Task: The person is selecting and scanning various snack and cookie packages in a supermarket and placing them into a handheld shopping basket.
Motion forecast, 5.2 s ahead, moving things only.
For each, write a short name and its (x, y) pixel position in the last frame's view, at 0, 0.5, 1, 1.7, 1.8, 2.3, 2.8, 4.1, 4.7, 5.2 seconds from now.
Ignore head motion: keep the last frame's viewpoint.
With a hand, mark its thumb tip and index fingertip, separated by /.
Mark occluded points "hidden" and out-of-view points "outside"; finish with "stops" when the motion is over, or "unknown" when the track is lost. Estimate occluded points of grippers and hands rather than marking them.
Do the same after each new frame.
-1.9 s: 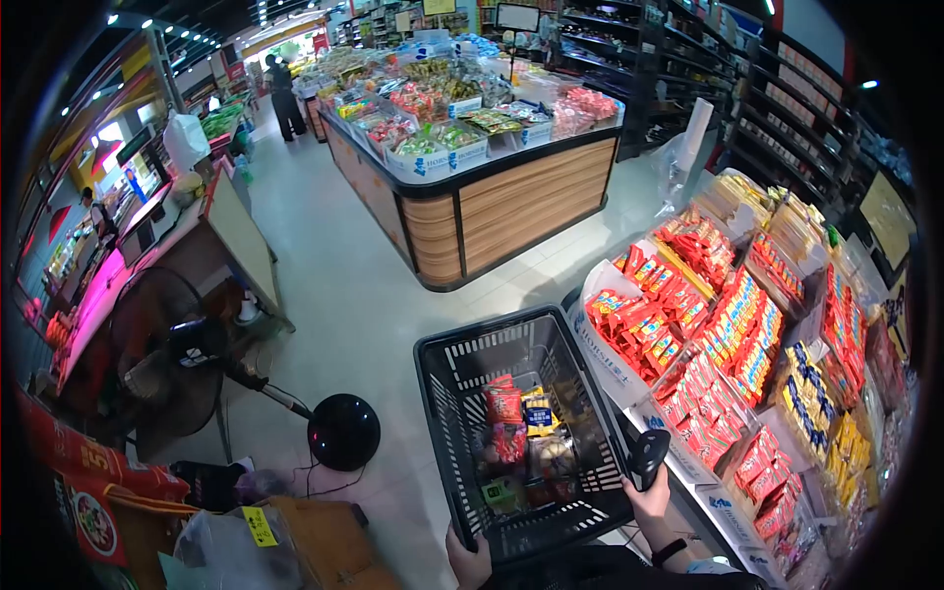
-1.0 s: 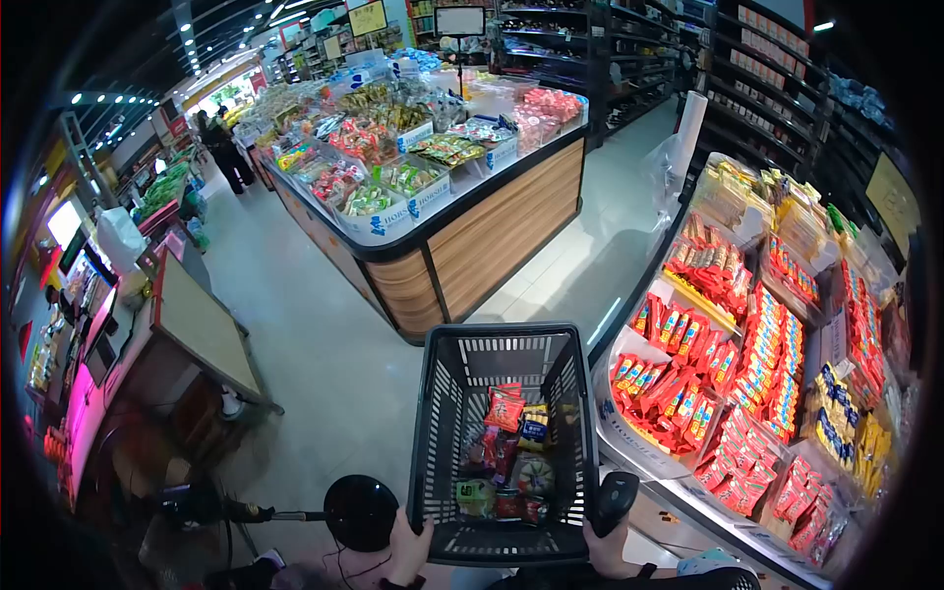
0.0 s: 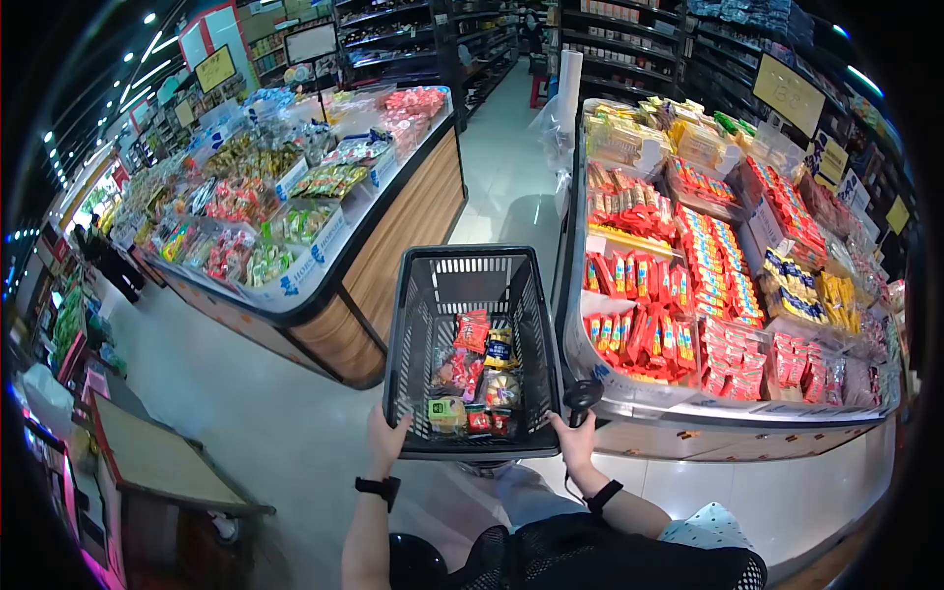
black plastic shopping basket: (472, 357) (455, 309) (436, 329) (445, 286) (448, 274) (469, 242) (473, 264) (482, 264) (511, 250) (517, 248)
black handheld barcode scanner: (583, 398) (559, 375) (533, 408) (521, 362) (520, 345) (534, 307) (543, 340) (558, 334) (568, 318) (572, 317)
red cookie pack with blue and yellow label: hidden hidden hidden hidden hidden hidden hidden (589, 266) (589, 266) (605, 248)
left hand: (407, 418)/(393, 405) (389, 366)/(374, 348) (355, 392)/(356, 360) (373, 322)/(372, 299) (375, 306)/(377, 284) (395, 284)/(393, 266) (389, 303)/(400, 288) (409, 305)/(401, 289) (512, 252)/(516, 225) (610, 260)/(629, 253)
right hand: (552, 415)/(580, 407) (526, 392)/(555, 379) (498, 417)/(530, 418) (485, 361)/(518, 373) (487, 345)/(520, 359) (496, 312)/(533, 317) (503, 346)/(538, 351) (521, 329)/(555, 350) (534, 323)/(571, 329) (543, 318)/(571, 332)

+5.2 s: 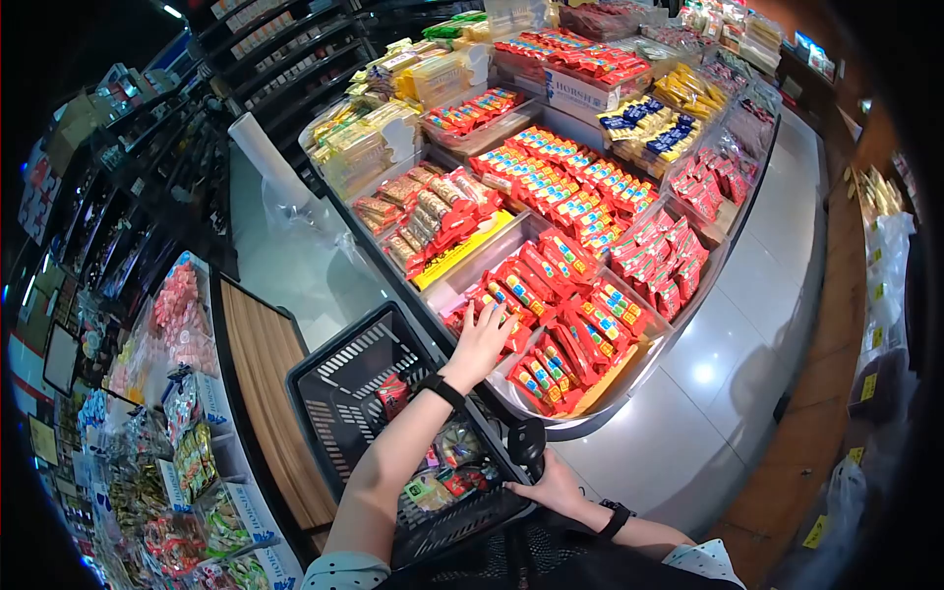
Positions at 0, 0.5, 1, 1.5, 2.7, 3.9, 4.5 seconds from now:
red cookie pack with blue and yellow label: (475, 322) (459, 337) (374, 435) (380, 420) stops
red square snack bag: (394, 394) (394, 394) (394, 394) (394, 394) (412, 423) (383, 418) (401, 461)
left hand: (498, 343)/(512, 314) (457, 340)/(449, 322) (375, 419)/(372, 421) (370, 413)/(366, 412) (412, 410)/(400, 410) (390, 430)/(366, 413) (404, 461)/(366, 454)
right hand: (509, 486)/(538, 451) (507, 490)/(532, 456) (500, 494)/(520, 458) stops

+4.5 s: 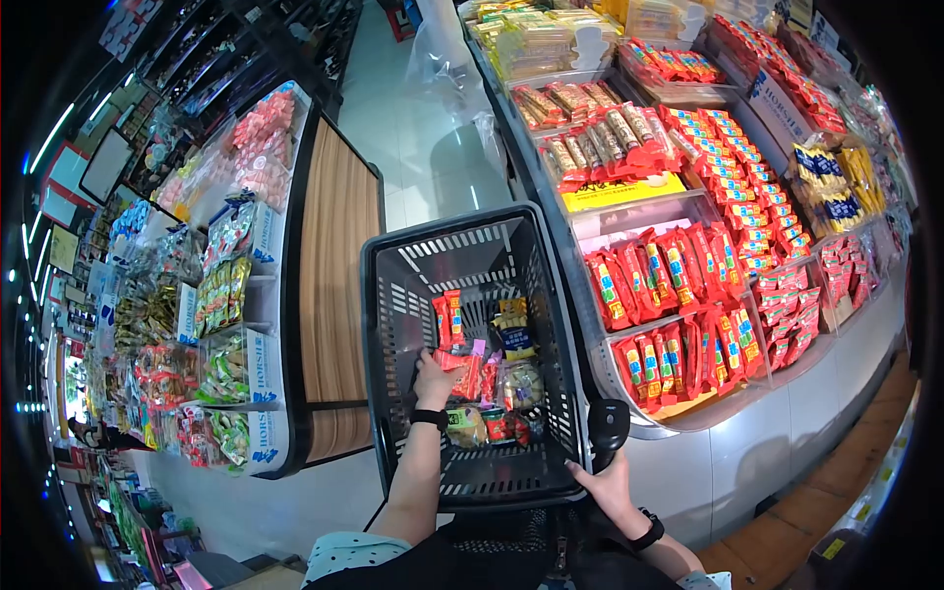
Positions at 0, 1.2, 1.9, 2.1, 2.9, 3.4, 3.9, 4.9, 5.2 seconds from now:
black plastic shopping basket: (476, 361) (451, 387) (457, 384) (416, 398) (400, 241) (431, 198) (436, 182) (436, 187) (429, 190)
black handheld barcode scanner: (608, 426) (573, 460) (567, 471) (557, 466) (519, 290) (537, 243) (548, 224) (541, 229) (537, 230)
red square snack bag: (459, 373) (427, 253) stops
left hand: (466, 376)/(426, 351) outside (239, 552)/(209, 539) (361, 475)/(334, 447) (349, 330)/(344, 323) (356, 287)/(316, 265) (555, 109)/(531, 101) (615, 128)/(567, 110) (590, 127)/(568, 128)
right hand: (571, 466)/(599, 434) (544, 485)/(565, 458) (540, 482)/(566, 457) (527, 481)/(552, 460) (486, 303)/(508, 295) (501, 258)/(533, 260) (514, 244)/(539, 237) (519, 235)/(538, 224) (515, 237)/(529, 228)

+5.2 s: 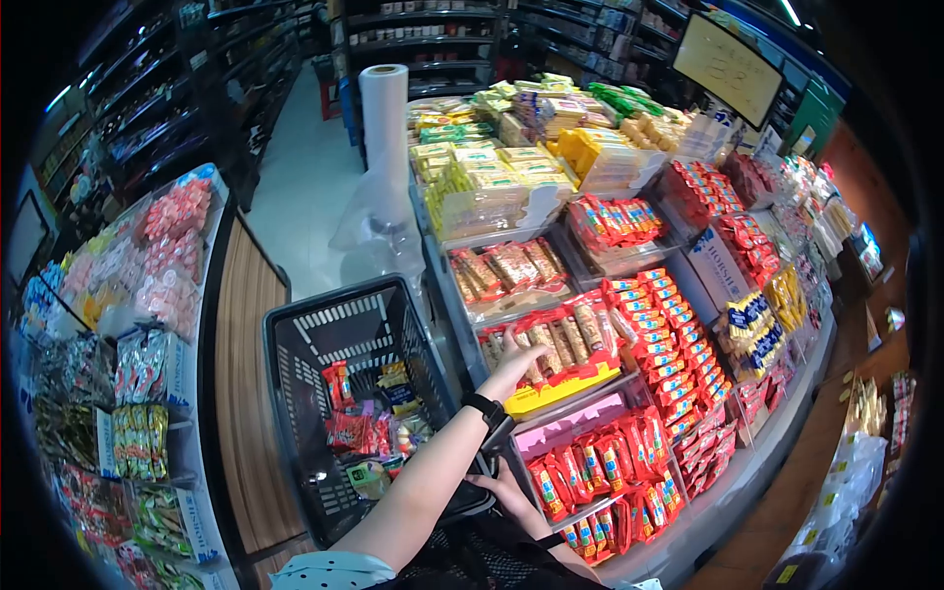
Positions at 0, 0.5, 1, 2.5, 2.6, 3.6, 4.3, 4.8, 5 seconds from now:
black plastic shopping basket: (369, 413) (366, 419) (366, 414) (370, 406) (372, 402) (387, 389) (373, 400) (369, 407) (365, 410)
black handheld barcode scanner: (488, 462) (487, 461) (487, 448) (488, 439) (491, 440) (499, 441) (495, 436) stops
clear cookie roll pack with red ends: (525, 355) (500, 378) (408, 386) (345, 379) stops
clear biscuit pack with red edges: (478, 274) (478, 274) (478, 274) (478, 274) (478, 274) (481, 268) (360, 376) stops
left hand: (548, 348)/(516, 327) (500, 346)/(523, 345) (394, 363)/(423, 349) (427, 290)/(413, 271) (468, 280)/(455, 263) (501, 267)/(487, 284) (360, 369)/(370, 374) (365, 373)/(344, 372) (371, 399)/(357, 393)

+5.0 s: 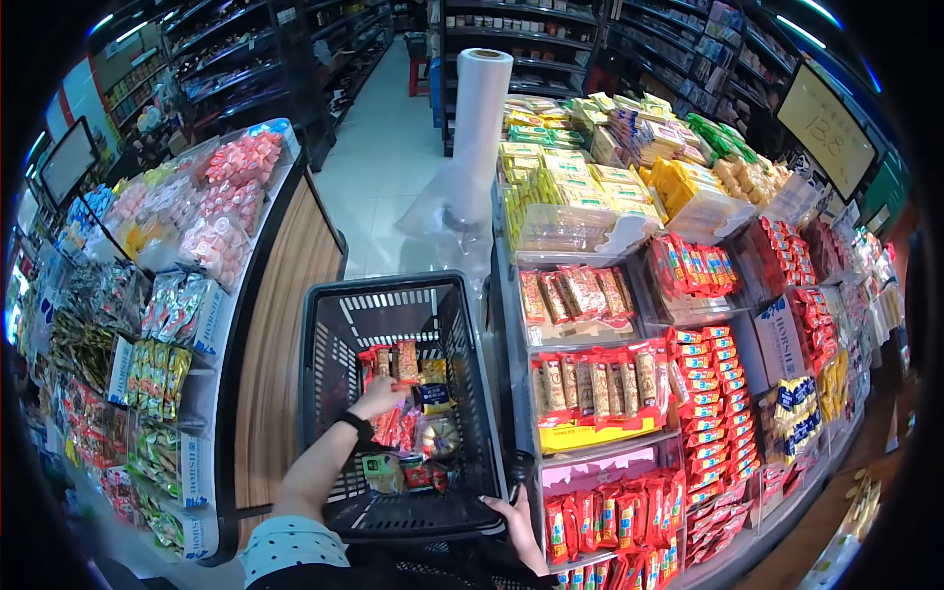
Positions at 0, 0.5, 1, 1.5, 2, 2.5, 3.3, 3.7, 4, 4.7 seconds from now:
black plastic shopping basket: (400, 410) (387, 426) (370, 435) (348, 445) (346, 444) (335, 396) (356, 293) (352, 288) (352, 298) (337, 290)
black handheld barcode scanner: (519, 466) (511, 485) (502, 503) (472, 523) (474, 526) (470, 466) (471, 344) (458, 330) (459, 342) (430, 332)
left hand: (408, 396)/(395, 384) (313, 494)/(289, 476) (314, 516)/(299, 490) (300, 522)/(284, 488) (289, 518)/(278, 486) (281, 480)/(268, 449) (290, 375)/(273, 352) (292, 380)/(278, 357) (287, 395)/(285, 365) (280, 389)/(285, 359)
right hand: (488, 500)/(501, 478) (482, 513)/(491, 490) (470, 522)/(481, 502) (441, 534)/(461, 521) (444, 533)/(455, 520) (436, 477)/(454, 462) (435, 365)/(460, 354) (421, 340)/(462, 346) (433, 344)/(463, 353) (415, 326)/(436, 338)

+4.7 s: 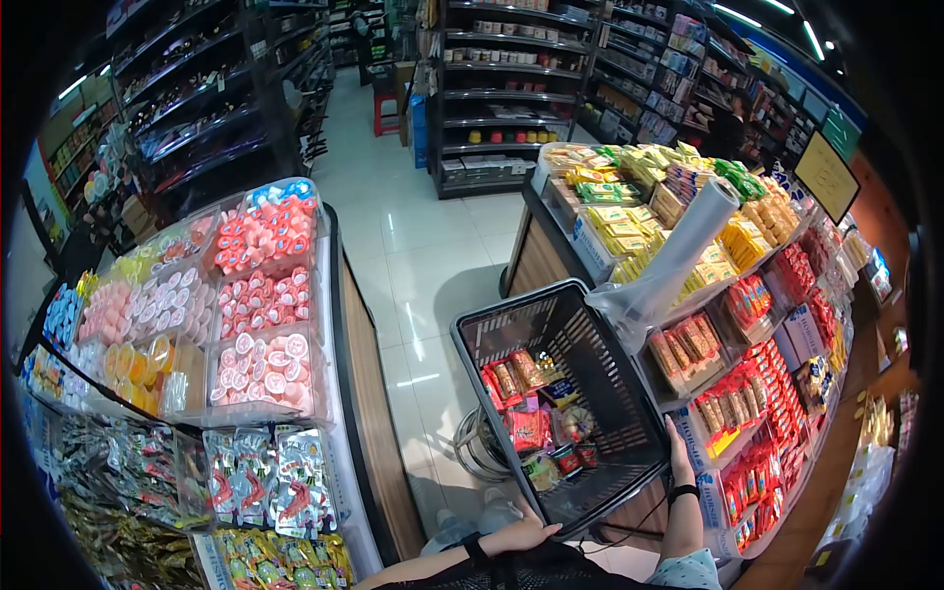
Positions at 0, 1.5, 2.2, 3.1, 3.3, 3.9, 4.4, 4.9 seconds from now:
black plastic shopping basket: (558, 410) (518, 277) (515, 254) (519, 219) (515, 219) (518, 240) (527, 197) (538, 199)
black handheld barcode scanner: (671, 419) (611, 331) (592, 350) (565, 265) (570, 274) (583, 285) (588, 268) (592, 268)
left hand: (562, 526)/(517, 496) (465, 342)/(442, 326) (460, 296)/(440, 293) (476, 265)/(472, 284) (466, 250)/(455, 265) (440, 192)/(442, 201) (474, 158)/(476, 161) (497, 150)/(508, 159)
right hand: (672, 420)/(664, 420) (606, 327)/(603, 338) (586, 345)/(578, 362) (541, 261)/(565, 272) (547, 273)/(571, 279) (560, 282)/(585, 292) (572, 268)/(593, 270) (581, 268)/(601, 269)

